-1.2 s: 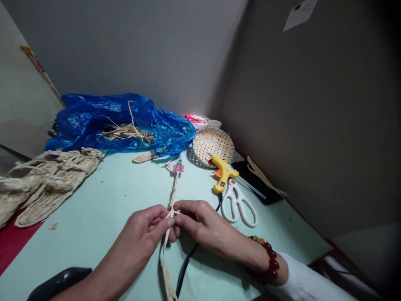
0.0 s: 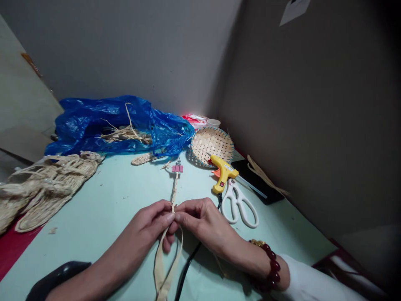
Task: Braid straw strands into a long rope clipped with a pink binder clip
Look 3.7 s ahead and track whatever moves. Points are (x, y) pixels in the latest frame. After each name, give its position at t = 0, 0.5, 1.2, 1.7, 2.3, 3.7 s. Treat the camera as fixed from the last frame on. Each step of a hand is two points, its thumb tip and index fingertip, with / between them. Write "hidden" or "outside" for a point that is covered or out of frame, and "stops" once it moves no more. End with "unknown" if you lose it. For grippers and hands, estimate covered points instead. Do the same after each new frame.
left hand: (178, 213)/(175, 224) (178, 216)/(175, 230) (174, 214)/(175, 221) (173, 218)/(174, 226) (171, 224)/(165, 244) (172, 216)/(169, 234)
right hand: (175, 215)/(169, 232) (177, 223)/(178, 237) (173, 213)/(172, 213) (170, 217)/(173, 227) (180, 217)/(178, 229) (177, 219)/(178, 230)

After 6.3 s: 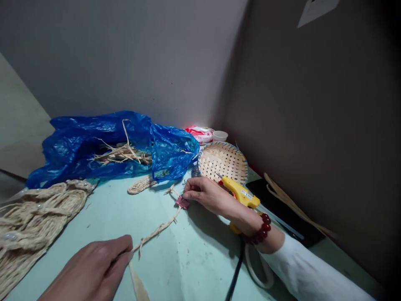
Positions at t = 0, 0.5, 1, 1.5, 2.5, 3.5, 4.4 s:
braided straw rope: hidden hidden (135, 209) (169, 199) (177, 206) (188, 219) (184, 213)
pink binder clip: (183, 202) (179, 201) (183, 203) (181, 201) (183, 206) (203, 211) (203, 211)
right hand: (185, 197)/(187, 202) (182, 194)/(186, 198) (184, 194)/(188, 198) (182, 192)/(187, 197) (184, 196)/(186, 199) (190, 220)/(192, 235) (188, 223)/(185, 239)

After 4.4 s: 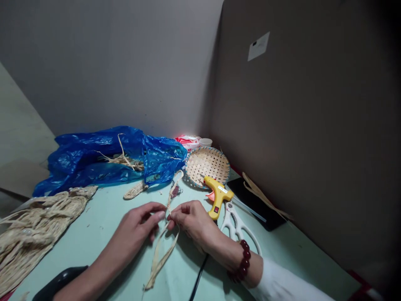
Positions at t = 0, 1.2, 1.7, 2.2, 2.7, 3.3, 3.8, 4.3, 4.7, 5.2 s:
braided straw rope: (168, 207) (157, 199) (158, 193) (161, 188) (163, 191) (165, 188) (168, 187) (166, 196) (167, 202) (167, 211)
pink binder clip: (175, 191) (170, 191) (168, 189) (169, 189) (169, 192) (169, 192) (170, 192) (169, 200) (171, 203) (171, 203)
left hand: (169, 214)/(167, 222) (159, 203)/(154, 212) (159, 196)/(156, 204) (163, 192)/(159, 199) (160, 196)/(159, 203) (160, 197)/(162, 203) (161, 199)/(164, 203) (161, 205)/(157, 212) (164, 212)/(158, 221) (169, 214)/(166, 225)
right hand: (172, 215)/(169, 228) (185, 191)/(178, 189) (173, 191)/(172, 195) (172, 192)/(172, 196) (174, 193)/(173, 197) (174, 190)/(173, 197) (174, 191)/(170, 195) (170, 199)/(172, 196) (170, 203)/(172, 202) (178, 204)/(179, 211)

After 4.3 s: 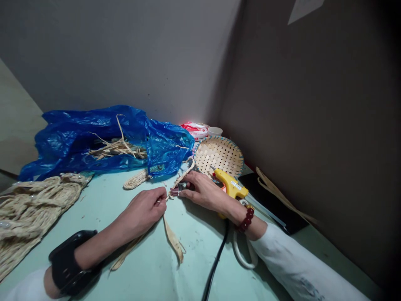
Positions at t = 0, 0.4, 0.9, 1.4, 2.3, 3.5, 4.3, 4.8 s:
braided straw rope: (172, 189) (174, 196) (174, 207) (180, 218) (181, 216) (184, 216) (179, 218) (176, 220)
left hand: (166, 199)/(162, 206) (171, 207)/(164, 217) (177, 211)/(173, 222) (184, 220)/(180, 231) (188, 226)/(181, 221) unknown
right hand: (177, 192)/(178, 189) (178, 197)/(179, 196) (188, 200)/(188, 207) (189, 224)/(191, 241) (179, 226)/(181, 236) (185, 227)/(182, 242) (189, 230)/(193, 248) (185, 235)/(188, 253)

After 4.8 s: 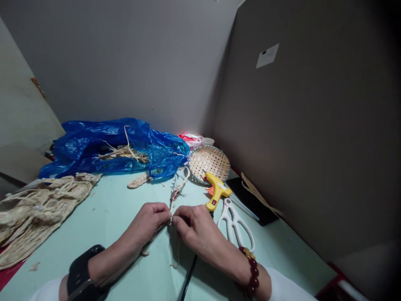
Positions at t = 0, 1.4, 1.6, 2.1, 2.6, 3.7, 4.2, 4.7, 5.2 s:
left hand: (173, 215)/(168, 222) (177, 217)/(174, 227) (172, 212)/(168, 229) (179, 235)/(178, 247) (178, 208)/(176, 220) (175, 215)/(167, 223) (177, 219)/(170, 234) (174, 216)/(170, 230) (169, 243)/(178, 235)
right hand: (178, 220)/(180, 233) (172, 213)/(175, 227) (176, 213)/(177, 226) (172, 215)/(176, 226) (165, 217)/(171, 231) (176, 211)/(176, 224) (178, 218)/(179, 232) (180, 219)/(176, 228) (181, 220)/(191, 230)

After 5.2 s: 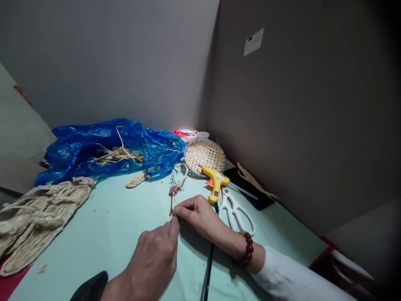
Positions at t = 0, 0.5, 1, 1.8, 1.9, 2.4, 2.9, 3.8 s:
left hand: (171, 235)/(180, 226) (171, 204)/(173, 208) (172, 210)/(172, 222) (173, 211)/(169, 222) (173, 211)/(171, 221) (174, 215)/(170, 231) (176, 236)/(179, 247) (175, 211)/(175, 216)
right hand: (180, 212)/(190, 220) (176, 211)/(171, 221) (177, 214)/(178, 225) (172, 214)/(175, 220) (174, 209)/(174, 216) (176, 213)/(175, 225) (175, 216)/(171, 229) (172, 217)/(172, 232)

